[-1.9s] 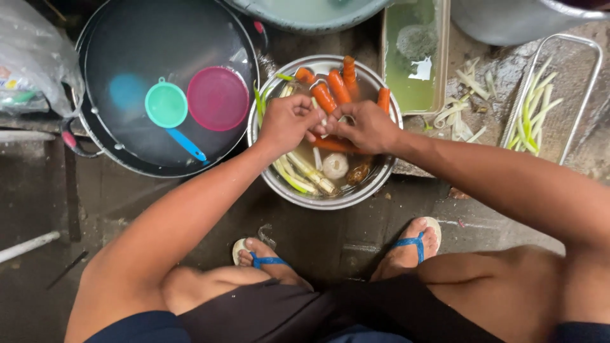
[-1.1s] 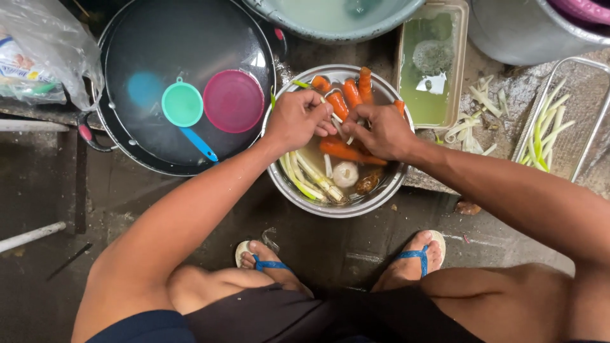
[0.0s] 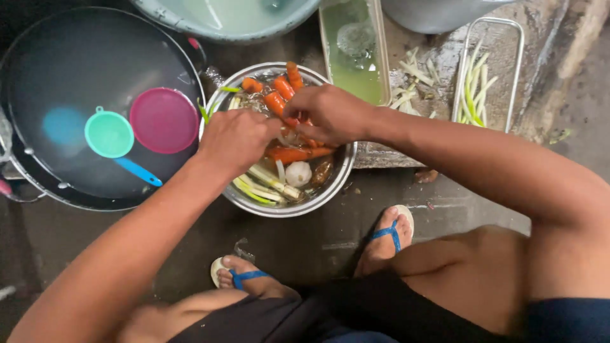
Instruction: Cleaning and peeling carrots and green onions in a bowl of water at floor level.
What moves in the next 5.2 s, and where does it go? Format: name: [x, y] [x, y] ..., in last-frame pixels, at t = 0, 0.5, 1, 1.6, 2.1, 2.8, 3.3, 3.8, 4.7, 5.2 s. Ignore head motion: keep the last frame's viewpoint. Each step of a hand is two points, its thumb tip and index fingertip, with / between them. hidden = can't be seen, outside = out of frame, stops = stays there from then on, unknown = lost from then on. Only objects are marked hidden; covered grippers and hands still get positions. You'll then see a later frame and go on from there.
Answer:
thin green onion stalk: [288, 125] [328, 117] [490, 90] hidden hidden hidden hidden hidden hidden hidden
bunch of green onions with roots: [238, 177] [238, 177] [238, 177] [238, 177] [227, 141] [246, 156] [258, 158] [250, 168] [252, 177] [253, 175]
left hand: [270, 127]/[266, 139] [329, 122]/[311, 133] [270, 118]/[241, 131] [218, 126]/[230, 119] [233, 134]/[225, 132] [249, 123]/[247, 113] [254, 124]/[252, 116] [251, 131]/[245, 117] [283, 132]/[285, 128] [268, 127]/[272, 129]
right hand: [294, 134]/[282, 114] [331, 123]/[330, 118] [499, 67]/[500, 70] [335, 143]/[332, 140] [262, 155]/[253, 142] [253, 131]/[246, 111] [269, 132]/[259, 105] [293, 128]/[279, 93] [283, 134]/[283, 135] [284, 138]/[282, 132]

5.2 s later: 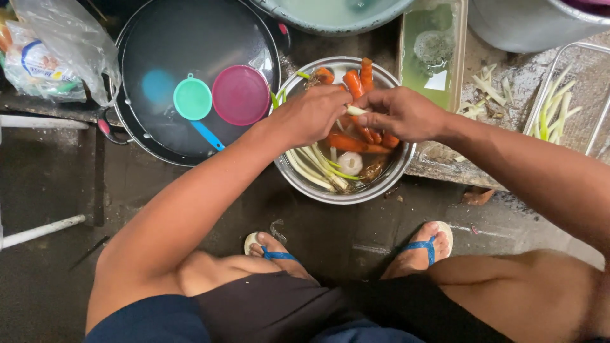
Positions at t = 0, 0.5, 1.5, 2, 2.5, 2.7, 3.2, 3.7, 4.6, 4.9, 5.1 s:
long pale green onion stalk: [355, 111] [350, 105] [389, 109] [338, 128] [338, 121] [349, 120] [360, 125] [370, 124] [372, 94] [379, 95] [377, 98]
left hand: [344, 109]/[345, 113] [345, 93]/[334, 112] [336, 134]/[335, 129] [329, 125]/[336, 113] [328, 120]/[322, 116] [337, 130]/[339, 112] [357, 130]/[358, 126] [353, 126]/[358, 127] [355, 99]/[357, 102] [359, 102]/[360, 104] [358, 104]/[359, 108]
right hand: [356, 122]/[353, 118] [349, 111]/[346, 104] [395, 82]/[368, 93] [348, 139]/[335, 123] [350, 129]/[343, 112] [365, 130]/[369, 118] [370, 131]/[373, 124] [377, 134]/[377, 121] [360, 111]/[387, 88] [359, 108]/[369, 97] [363, 102]/[370, 94]

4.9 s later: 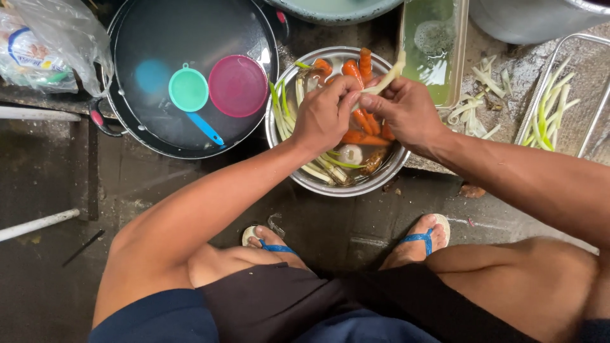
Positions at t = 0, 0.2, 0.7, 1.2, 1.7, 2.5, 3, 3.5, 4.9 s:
long pale green onion stalk: [378, 86] [376, 89] [355, 97] [373, 89] [373, 92] [367, 90] [371, 102] [369, 110] [364, 123]
left hand: [358, 93]/[360, 95] [357, 95]/[359, 100] [324, 77]/[328, 83] [334, 114]/[318, 118] [356, 105]/[357, 115] [344, 99]/[341, 104] [359, 105]/[364, 102] [357, 109]/[361, 116] [362, 127]/[344, 142]
right hand: [358, 99]/[368, 89] [363, 94]/[369, 86] [381, 79]/[381, 70] [405, 71]/[402, 67] [380, 92]/[384, 84] [389, 81]/[383, 82] [383, 101]/[381, 97] [381, 118]/[374, 107] [366, 132]/[382, 131]

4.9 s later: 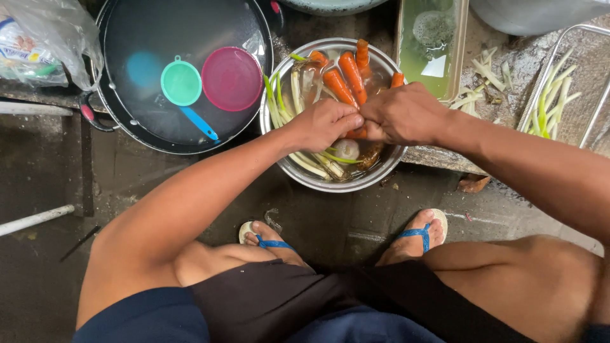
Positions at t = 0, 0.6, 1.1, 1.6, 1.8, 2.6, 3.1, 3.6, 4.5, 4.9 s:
long pale green onion stalk: [362, 116] [360, 115] [368, 112] [352, 106] [350, 109] [346, 106] [356, 91] [371, 73] [371, 77] [357, 88]
left hand: [361, 120]/[343, 135] [357, 118]/[340, 134] [351, 115]/[348, 134] [342, 109]/[339, 125] [347, 112]/[345, 125] [334, 101]/[326, 118] [318, 94]/[313, 107] [292, 91]/[287, 101] [359, 86]/[362, 91] [362, 97]/[360, 92]
right hand: [365, 125]/[381, 124] [364, 117]/[381, 116] [384, 108]/[397, 106] [368, 108]/[363, 86] [350, 120]/[359, 105] [367, 96]/[368, 96] [392, 79]/[391, 79] [408, 70]/[415, 71] [375, 82]/[373, 77] [366, 84]/[367, 78]

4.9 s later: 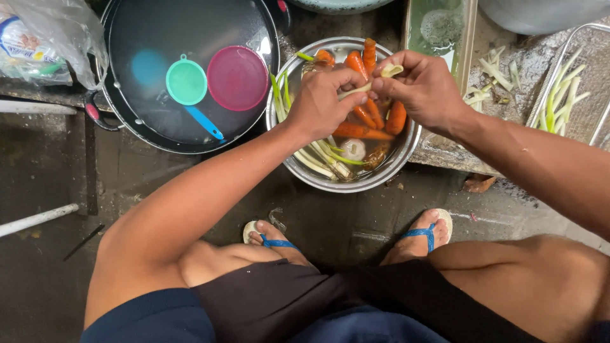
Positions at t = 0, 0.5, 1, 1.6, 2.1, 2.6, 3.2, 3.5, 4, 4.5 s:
long pale green onion stalk: [364, 89] [364, 108] [370, 123] [375, 118] [375, 116] [368, 120] [371, 119] [367, 115] [364, 110] [370, 118]
left hand: [369, 97]/[367, 92] [358, 113]/[344, 114] [364, 124]/[347, 119] [345, 107]/[361, 109] [356, 112]/[360, 118] [350, 111]/[359, 105] [351, 111]/[362, 100] [341, 97]/[347, 98] [349, 95]/[349, 96] [353, 103]/[356, 101]
right hand: [373, 84]/[374, 78] [372, 109]/[377, 104] [367, 117]/[368, 114] [376, 99]/[379, 94] [380, 91]/[375, 89] [369, 122]/[371, 121] [366, 108]/[371, 115] [368, 109]/[370, 104] [362, 118]/[360, 111] [362, 110]/[364, 122]

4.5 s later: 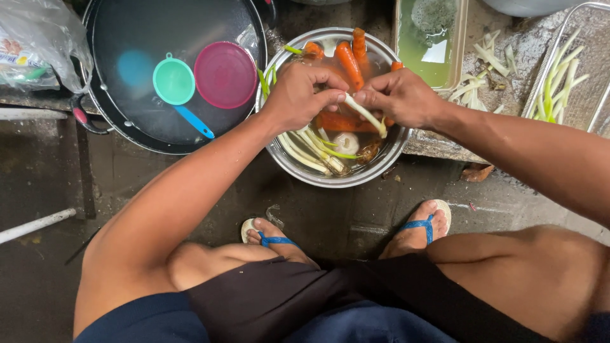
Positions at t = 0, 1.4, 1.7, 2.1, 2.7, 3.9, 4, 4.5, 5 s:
long pale green onion stalk: [363, 111] [349, 99] [352, 105] [359, 119] [346, 90] [359, 109] [357, 106] [327, 94] [328, 109]
left hand: [345, 96]/[347, 93] [344, 94]/[344, 99] [344, 96]/[346, 102] [344, 97]/[352, 88] [326, 76]/[326, 73] [347, 111]/[352, 117] [347, 109]/[356, 111] [328, 93]/[340, 84] [332, 100]/[344, 91]
right hand: [355, 102]/[357, 115] [350, 115]/[354, 107] [350, 111]/[353, 113] [354, 102]/[358, 116] [373, 103]/[359, 97] [366, 106]/[375, 113] [367, 101]/[376, 110] [491, 47]/[484, 49] [417, 94]/[414, 86]

